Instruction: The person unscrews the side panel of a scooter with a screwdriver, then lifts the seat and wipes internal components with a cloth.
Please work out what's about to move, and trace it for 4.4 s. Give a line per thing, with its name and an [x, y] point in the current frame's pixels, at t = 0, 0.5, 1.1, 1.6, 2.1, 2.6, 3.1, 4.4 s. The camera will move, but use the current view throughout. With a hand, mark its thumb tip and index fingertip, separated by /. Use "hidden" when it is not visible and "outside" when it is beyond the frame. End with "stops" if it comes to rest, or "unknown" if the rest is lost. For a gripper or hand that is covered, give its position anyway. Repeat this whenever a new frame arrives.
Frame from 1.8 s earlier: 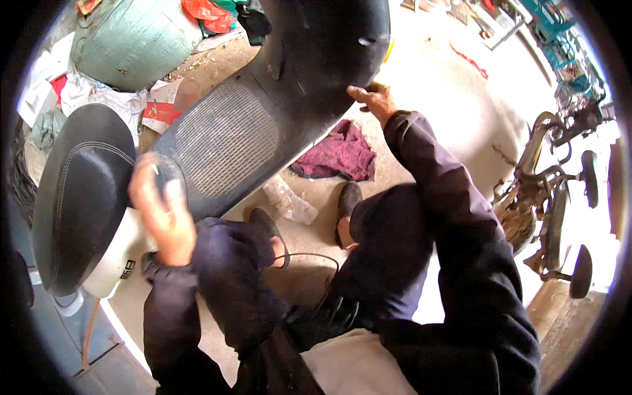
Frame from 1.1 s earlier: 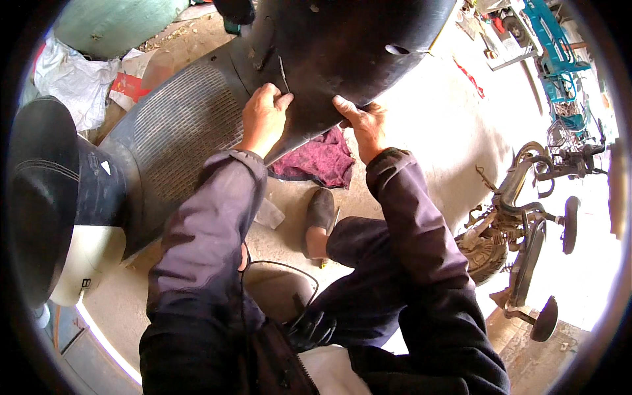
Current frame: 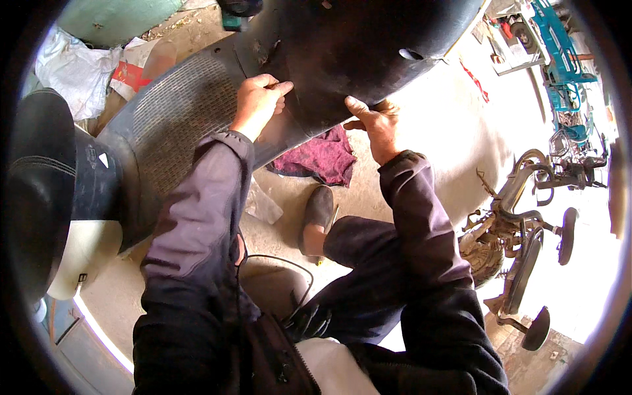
left hand: [291, 84]/[285, 92] [292, 83]/[288, 88] [292, 86]/[284, 88] [290, 83]/[286, 85] [291, 92]/[284, 91] [291, 89]/[284, 89] [290, 77]/[284, 86] [279, 95]/[277, 91]
right hand: [350, 100]/[349, 92] [348, 98]/[352, 87] [342, 103]/[351, 101] [338, 107]/[346, 112] [338, 108]/[344, 113] [333, 104]/[339, 107] [331, 106]/[341, 107] [339, 114]/[340, 115]

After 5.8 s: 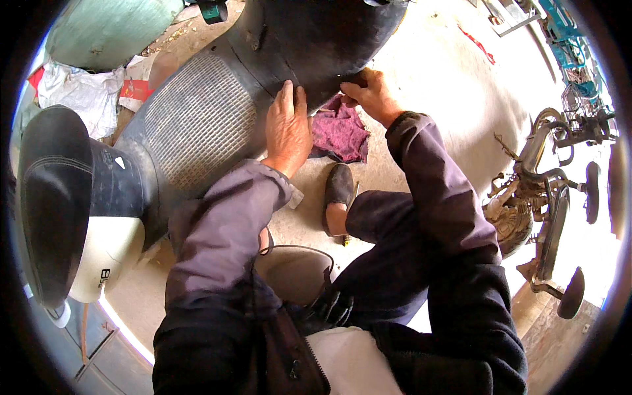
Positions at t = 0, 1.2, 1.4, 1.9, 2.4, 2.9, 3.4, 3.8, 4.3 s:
left hand: [306, 116]/[299, 88] [302, 124]/[302, 95] [300, 123]/[302, 95] [300, 121]/[301, 94] [298, 146]/[299, 125] [291, 167]/[289, 147] [192, 205]/[185, 189] [188, 212]/[182, 199] [181, 216]/[178, 206]
right hand: [344, 85]/[343, 83] [320, 105]/[321, 97] [320, 98]/[324, 96] [320, 97]/[321, 101] [324, 106]/[323, 102] [323, 108]/[325, 103] [302, 95]/[321, 92] [308, 95]/[327, 85] [316, 105]/[327, 96]

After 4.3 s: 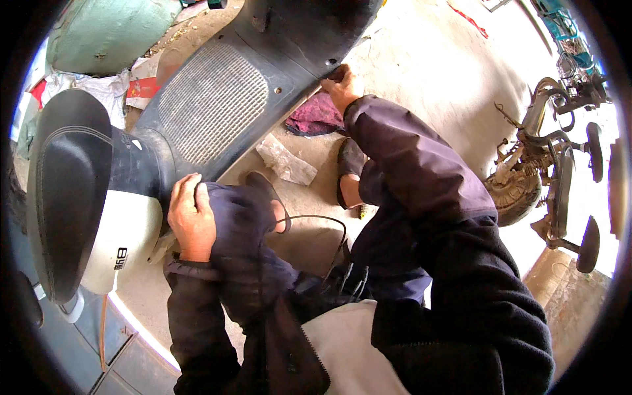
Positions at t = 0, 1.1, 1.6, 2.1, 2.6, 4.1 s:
yellow-handled screwdriver: [362, 209] [362, 209] [362, 209] hidden hidden [362, 188]
left hand: [201, 185]/[198, 177] [205, 177]/[202, 169] [202, 178]/[200, 172] [204, 176]/[202, 170] [206, 174]/[204, 168] [159, 229]/[156, 216]
right hand: [321, 81]/[331, 72] [324, 90]/[328, 78] [326, 89]/[327, 76] [320, 82]/[319, 76] [324, 77]/[323, 73] [345, 205]/[349, 200]

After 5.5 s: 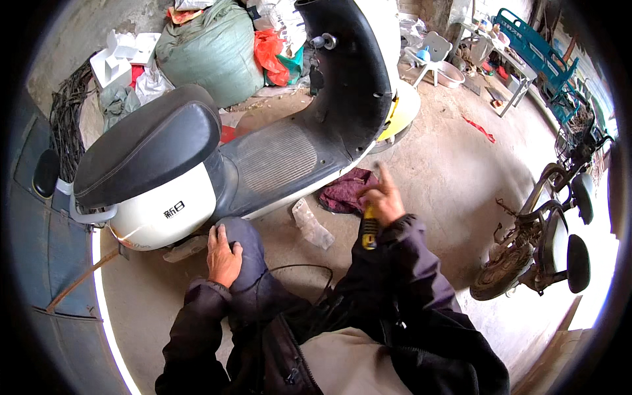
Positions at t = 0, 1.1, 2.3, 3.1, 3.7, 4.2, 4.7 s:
yellow-handled screwdriver: [371, 212] [319, 243] [194, 223] [200, 237] [163, 295] [175, 312] [148, 319]
left hand: [236, 245]/[218, 225] [219, 262]/[210, 256] [159, 324]/[160, 330] [125, 314]/[126, 312] [84, 241]/[87, 240] [75, 203]/[83, 198] [90, 201]/[96, 201]
right hand: [368, 196]/[375, 165] [326, 263]/[326, 263] [258, 253]/[265, 252] [238, 268]/[245, 273] [182, 321]/[197, 314] [188, 332]/[208, 331] [147, 327]/[163, 331]

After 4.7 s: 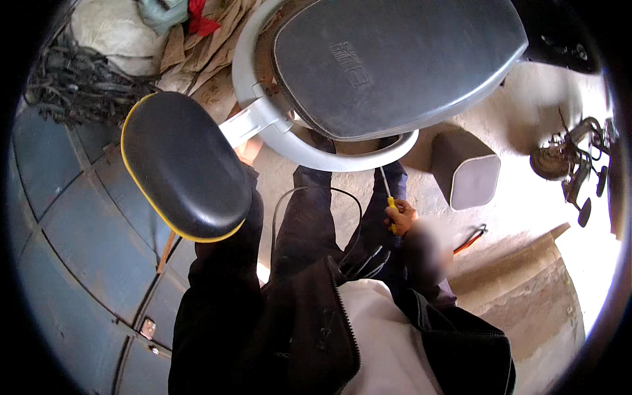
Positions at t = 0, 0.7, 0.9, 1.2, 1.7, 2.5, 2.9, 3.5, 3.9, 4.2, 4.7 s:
yellow-handled screwdriver: [391, 201] [384, 211] [385, 204] [388, 201] [400, 173] [260, 182] [204, 178] [192, 213] [178, 191] [155, 175] [123, 126]
left hand: [238, 108]/[248, 100] [270, 113]/[275, 109] [328, 168]/[329, 173] [395, 195]/[387, 197] [414, 172]/[406, 176] [264, 169]/[266, 166] [206, 170]/[206, 170] [197, 214]/[197, 214] [181, 194]/[181, 196] [159, 178]/[159, 181] [128, 131]/[128, 134]
right hand: [388, 208]/[392, 202] [378, 217]/[381, 210] [382, 215]/[387, 206] [383, 215]/[394, 199] [385, 225]/[387, 213] [367, 238]/[366, 235] [351, 236]/[352, 233] [340, 209]/[339, 205] [331, 198]/[333, 191] [330, 197]/[335, 190] [373, 169]/[402, 162]

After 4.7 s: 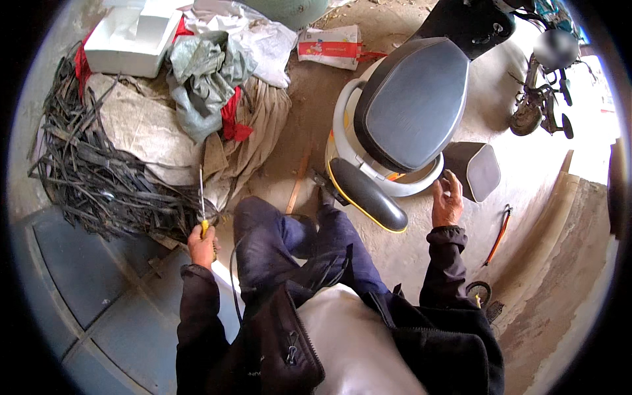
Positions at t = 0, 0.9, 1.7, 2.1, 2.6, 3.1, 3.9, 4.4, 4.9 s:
yellow-handled screwdriver: [204, 223] [180, 154] [198, 119] [232, 38] outside outside outside [397, 1] [399, 10]
left hand: [212, 227]/[212, 230] [183, 159]/[180, 162] [197, 122]/[195, 120] [232, 42]/[230, 40] outside outside outside outside [397, 12]/[397, 9]
right hand: [436, 183]/[447, 171] [411, 158]/[431, 157] [403, 152]/[422, 160] [394, 150]/[411, 159] [390, 140]/[404, 156] [388, 140]/[397, 166] [389, 134]/[397, 156] [424, 110]/[436, 126] [428, 103]/[442, 120]

